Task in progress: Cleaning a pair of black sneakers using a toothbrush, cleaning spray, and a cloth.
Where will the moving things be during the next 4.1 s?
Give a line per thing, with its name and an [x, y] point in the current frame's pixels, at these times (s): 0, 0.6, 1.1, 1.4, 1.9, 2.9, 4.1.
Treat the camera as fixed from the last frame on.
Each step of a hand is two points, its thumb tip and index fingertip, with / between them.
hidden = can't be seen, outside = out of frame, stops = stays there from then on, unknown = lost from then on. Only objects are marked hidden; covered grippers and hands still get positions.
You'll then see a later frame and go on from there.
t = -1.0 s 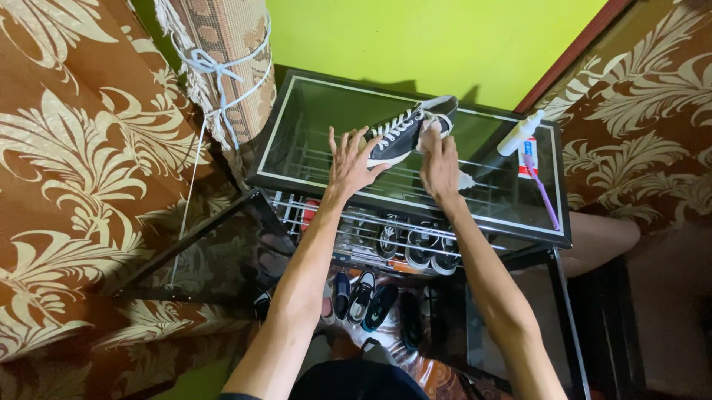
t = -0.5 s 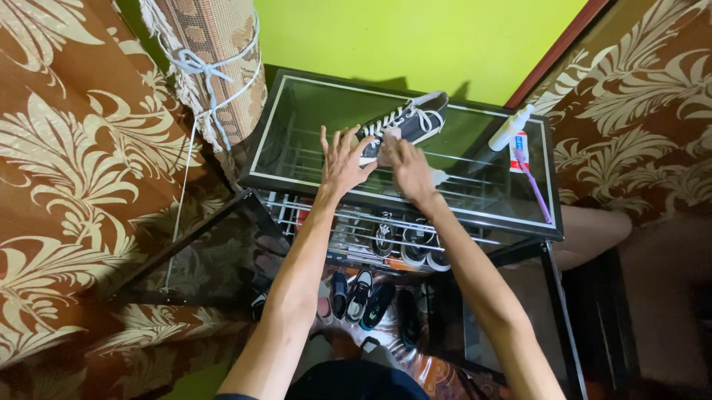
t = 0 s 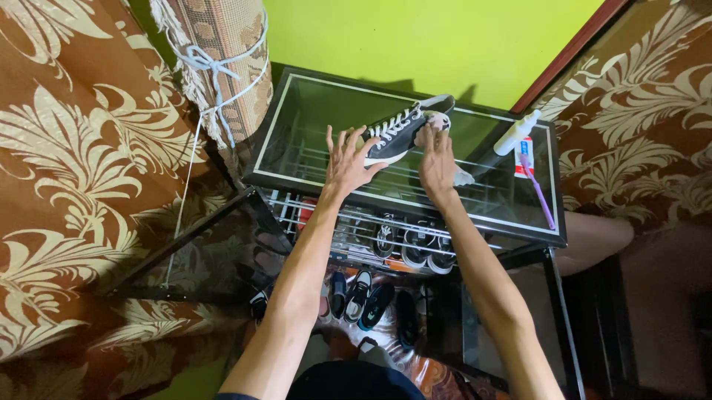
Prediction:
pale pink cloth: [438, 133] [414, 139] [426, 136] [396, 147] [427, 132] [471, 170] [477, 179]
left hand: [386, 163]/[378, 138] [383, 163]/[377, 139] [384, 162]/[377, 138] [381, 163]/[376, 139] [383, 163]/[377, 139] [383, 165]/[376, 141] [354, 126]/[347, 117]
right hand: [429, 153]/[425, 124] [415, 153]/[406, 144] [419, 154]/[409, 144] [403, 161]/[391, 158] [418, 151]/[408, 138] [470, 171]/[478, 155] [462, 189]/[473, 173]

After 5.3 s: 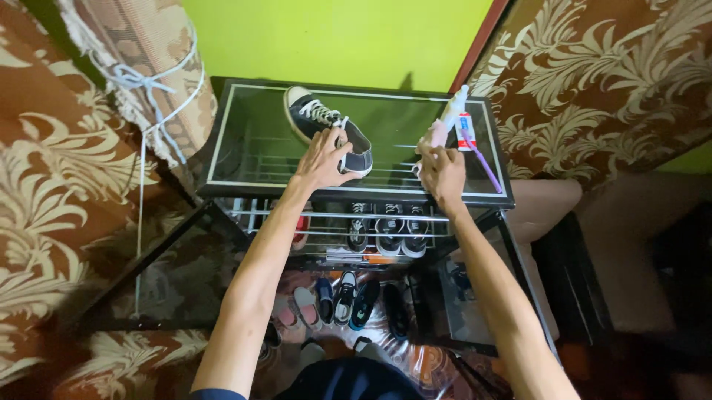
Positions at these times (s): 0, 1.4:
left hand: [358, 174]/[347, 151] [344, 191]/[330, 161]
right hand: [425, 165]/[431, 156] [350, 191]/[351, 151]

